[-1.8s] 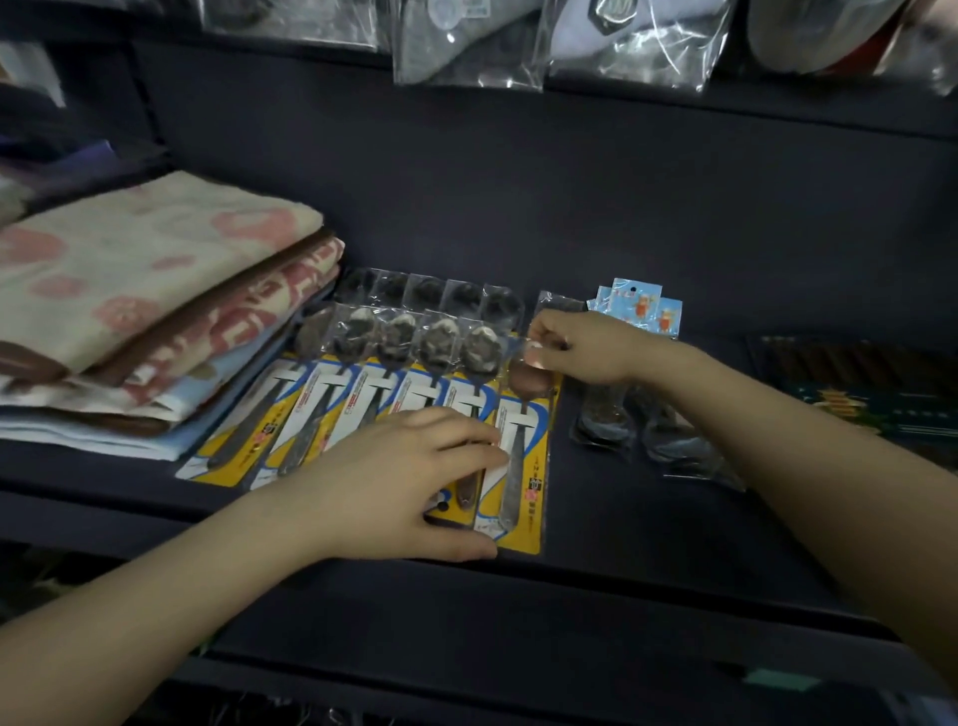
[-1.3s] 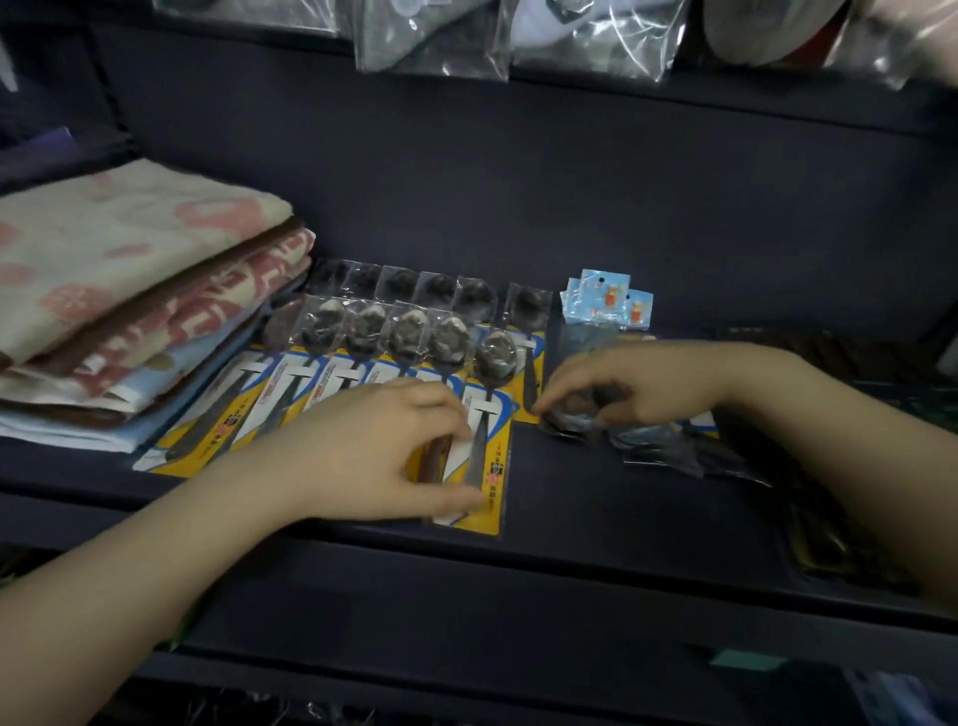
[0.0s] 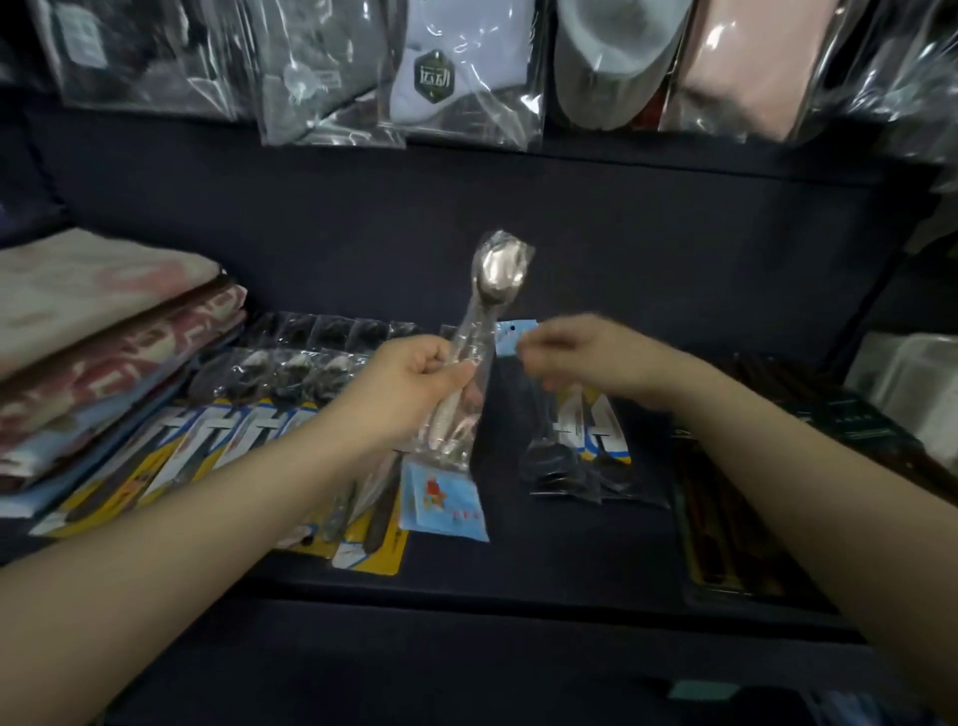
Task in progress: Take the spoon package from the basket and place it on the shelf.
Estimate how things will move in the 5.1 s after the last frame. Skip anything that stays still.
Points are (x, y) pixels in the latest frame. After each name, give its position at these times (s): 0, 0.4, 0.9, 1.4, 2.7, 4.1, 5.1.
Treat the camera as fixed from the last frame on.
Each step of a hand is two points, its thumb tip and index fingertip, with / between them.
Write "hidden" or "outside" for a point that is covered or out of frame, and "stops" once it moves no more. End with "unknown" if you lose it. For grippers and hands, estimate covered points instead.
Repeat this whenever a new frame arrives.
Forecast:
yellow-card spoon package: (569, 422) (567, 423) (565, 424) (633, 360) (592, 370) (528, 371) (487, 416)
yellow-card spoon package: (605, 431) (597, 434) (589, 437) (661, 377) (552, 368) (360, 371) (421, 419)
clear spoon package with blue tag: (470, 382) (440, 410) (493, 439) (532, 420) (592, 483) stops
clear spoon package with blue tag: hidden (449, 420) (508, 448) (539, 431) (604, 489) stops
left hand: (472, 361)/(474, 385) (454, 385)/(463, 401) (550, 422)/(540, 382) (567, 429)/(563, 409) (562, 363)/(557, 381) (279, 387)/(272, 381) (413, 479)/(421, 429)
right hand: (519, 359)/(513, 362) (517, 413)/(537, 397) (568, 401)/(569, 394) (643, 310)/(632, 314) (584, 309)/(572, 328) (522, 336)/(513, 344) (480, 308)/(477, 337)

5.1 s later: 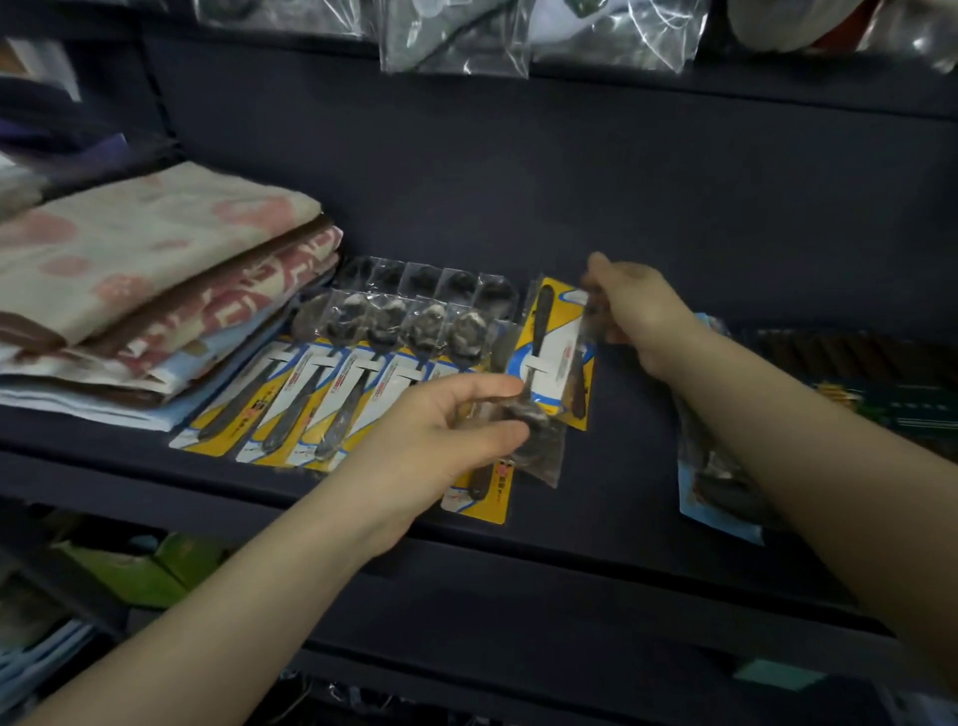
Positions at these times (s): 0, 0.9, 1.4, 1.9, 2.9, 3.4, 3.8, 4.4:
yellow-card spoon package: (581, 377) (574, 315) stops
yellow-card spoon package: (542, 371) (535, 323) (562, 496) (545, 431) (522, 454) (598, 457) stops
small spoon package with blue tag: hidden hidden hidden hidden hidden (687, 391) (685, 390) (607, 339)
left hand: (529, 432)/(537, 382) (474, 356)/(487, 361) (528, 317)/(515, 328) (489, 439)/(517, 408) (513, 509)/(554, 433) (583, 448)/(554, 401) (621, 376)/(623, 332) (618, 366)/(599, 381)
right hand: (586, 262)/(580, 293) (627, 291)/(620, 291) (523, 308)/(516, 305) (598, 347)/(588, 346) (523, 391)/(557, 354) (657, 405)/(701, 396) (675, 369)/(699, 372) (641, 346)/(638, 332)

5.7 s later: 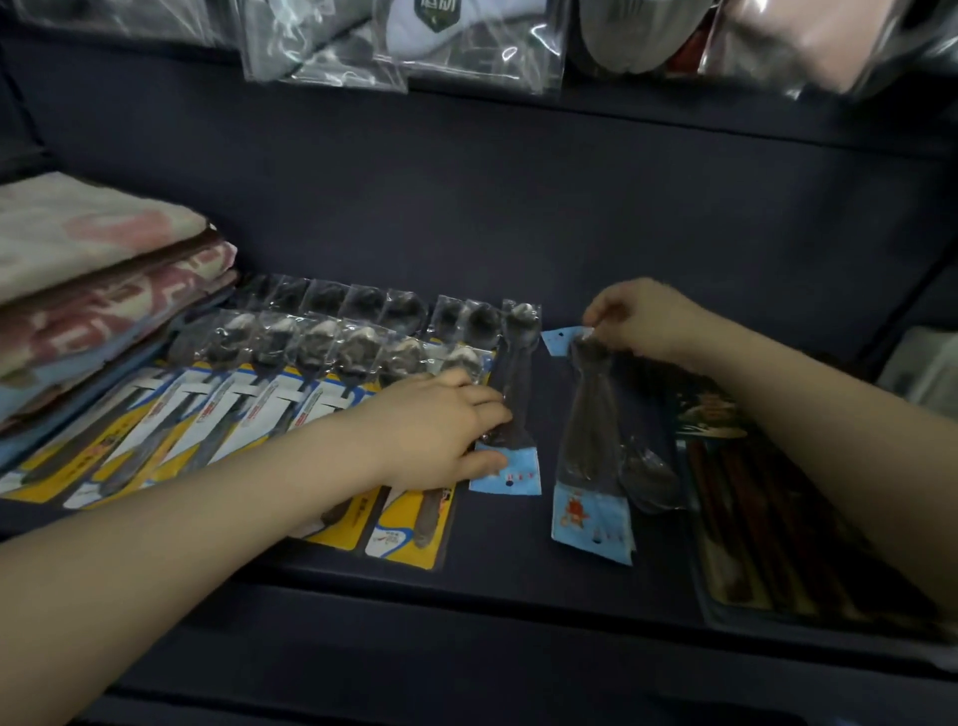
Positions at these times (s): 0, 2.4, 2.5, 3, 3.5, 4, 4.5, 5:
clear spoon package with blue tag: (590, 449) (493, 492) stops
clear spoon package with blue tag: (596, 454) (596, 454) (596, 454) (547, 524) (532, 526) (563, 508) (576, 518) (576, 518)
clear spoon package with blue tag: (629, 427) (629, 427) (617, 419) (644, 452) (621, 426) (637, 432) (666, 407) (657, 380)
left hand: (509, 455)/(519, 403) (456, 474)/(474, 420) (467, 468)/(477, 412) (505, 505)/(506, 411) (525, 525)/(537, 426) (547, 517)/(543, 429) (565, 436)/(556, 382) (611, 355)/(625, 390)
right hand: (591, 338)/(582, 331) (518, 365)/(526, 373) (550, 342)/(554, 342) (550, 356)/(534, 350) (549, 345)/(540, 332) (642, 479)/(589, 474) (613, 352)/(601, 358) (628, 227)/(626, 226)

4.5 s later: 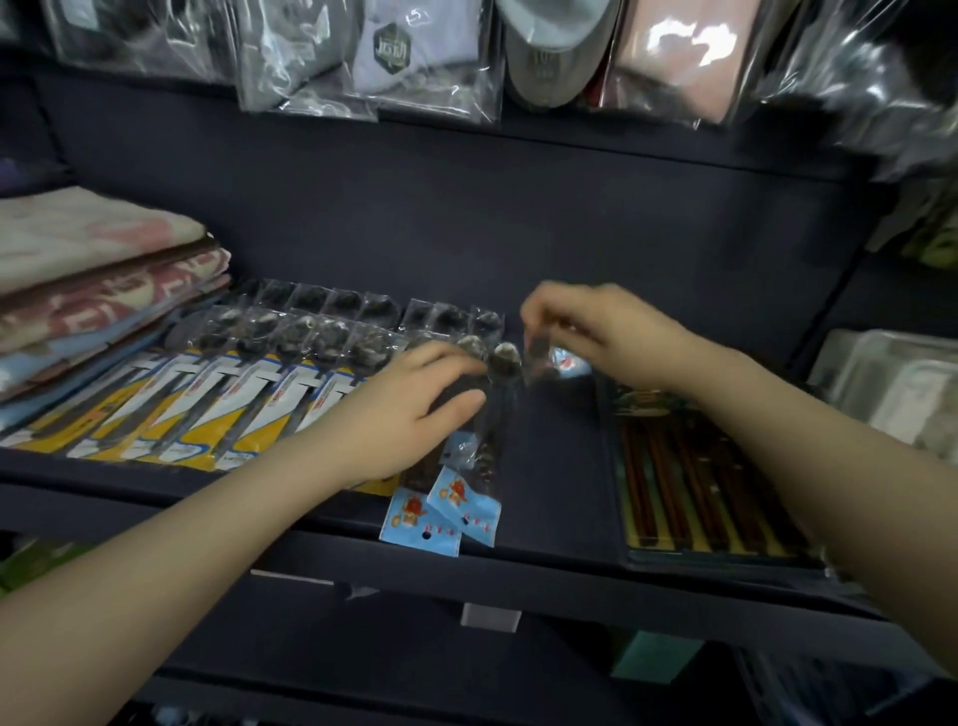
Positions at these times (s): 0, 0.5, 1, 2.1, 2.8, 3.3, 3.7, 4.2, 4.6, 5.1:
clear spoon package with blue tag: (439, 457) (439, 457) (436, 469) (447, 479) (459, 486) (456, 471) (443, 447) stops
clear spoon package with blue tag: (485, 445) (485, 445) (479, 455) (477, 464) (506, 451) (498, 444) (499, 442) (485, 435) (507, 443) (494, 443)
clear spoon package with blue tag: (551, 356) (549, 338) (569, 391) (514, 403) stops
left hand: (488, 394)/(495, 360) (536, 334)/(551, 365) (506, 338)/(504, 336) (479, 340)/(480, 335) (482, 353)/(495, 334) (477, 360)/(497, 321) (450, 471)/(495, 408) (479, 479)/(513, 429) (439, 490)/(468, 412) (396, 461)/(422, 374)
right hand: (539, 332)/(529, 337) (554, 230)/(553, 229) (558, 337)/(554, 350) (490, 350)/(492, 355) (492, 332)/(481, 320) (502, 370)/(527, 365) (508, 375)/(519, 379) (484, 391)/(510, 395) (495, 387)/(511, 392) (452, 357)/(481, 342)

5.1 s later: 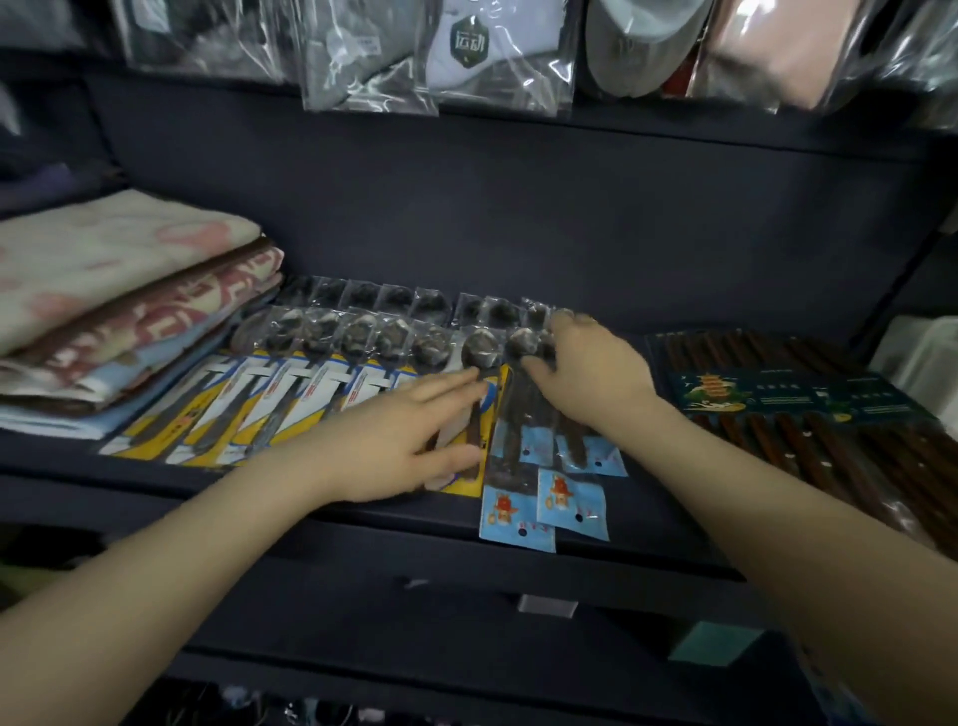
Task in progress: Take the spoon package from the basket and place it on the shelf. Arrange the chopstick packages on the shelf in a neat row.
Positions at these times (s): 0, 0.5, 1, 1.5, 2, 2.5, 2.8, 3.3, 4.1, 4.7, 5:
stack of green-labeled chopstick packages: (793, 419) (793, 419) (793, 419) (793, 419) (793, 419) (793, 419) (793, 419) (770, 436) (777, 434) (766, 432) (753, 439)
left hand: (494, 466)/(498, 375) (367, 489)/(411, 415) (375, 484)/(417, 418) (253, 476)/(302, 370) (158, 473)/(274, 395) (228, 436)/(272, 389) (392, 428)/(434, 399) (775, 462)/(715, 420) outside/(877, 398) (879, 570)/(918, 458) (864, 457)/(735, 401)
right hand: (521, 356)/(545, 339) (414, 497)/(421, 392) (414, 487)/(427, 393) (312, 479)/(318, 406) (268, 462)/(285, 393) (261, 439)/(293, 379) (513, 402)/(525, 380) (901, 477)/outside (888, 389)/(893, 407) (925, 412)/(910, 429) (904, 429)/(910, 444)

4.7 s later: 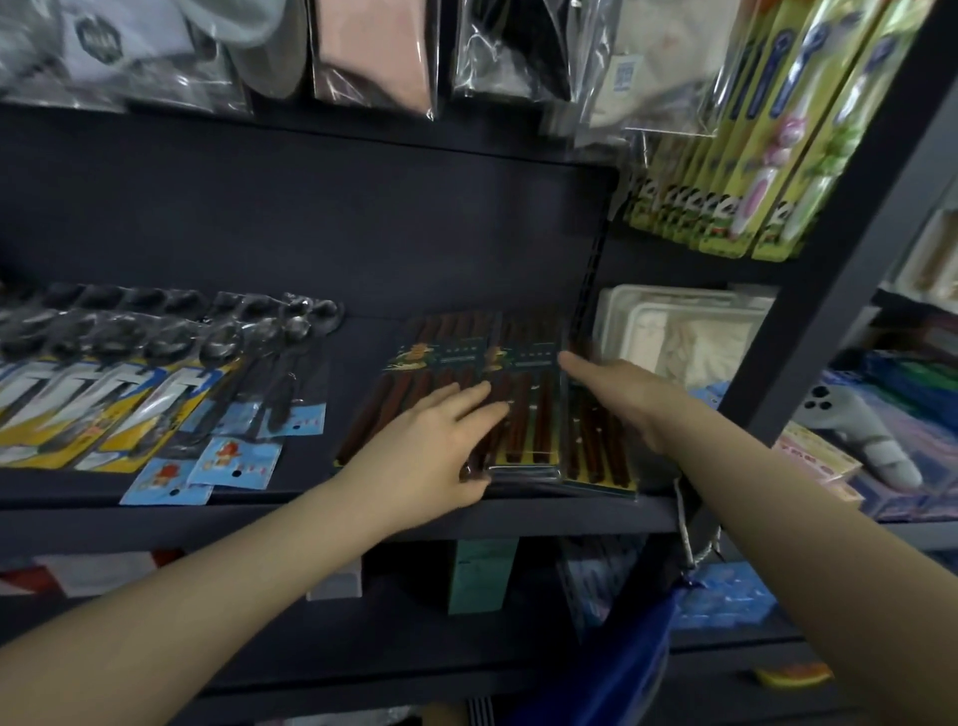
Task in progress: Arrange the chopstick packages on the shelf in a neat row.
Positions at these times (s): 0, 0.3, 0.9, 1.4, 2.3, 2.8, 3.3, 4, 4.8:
stack of green-labeled chopstick packages: (501, 392) (496, 401) (511, 383) (532, 390) (527, 242) (515, 244) (513, 327) (565, 398) (571, 389)
left hand: (499, 475)/(521, 382) (462, 382)/(428, 359) (520, 394)/(494, 353) (522, 386)/(479, 363) (486, 327)/(431, 223) (489, 233)/(405, 132) (491, 339)/(457, 276) (553, 361)/(511, 366) (562, 360)/(550, 350)
right hand: (550, 350)/(579, 371) (545, 366)/(584, 384) (533, 337)/(574, 346) (539, 371)/(535, 382) (520, 356)/(550, 277) (539, 216)/(592, 157) (537, 327)/(538, 311) (576, 356)/(598, 336) (598, 494)/(572, 376)

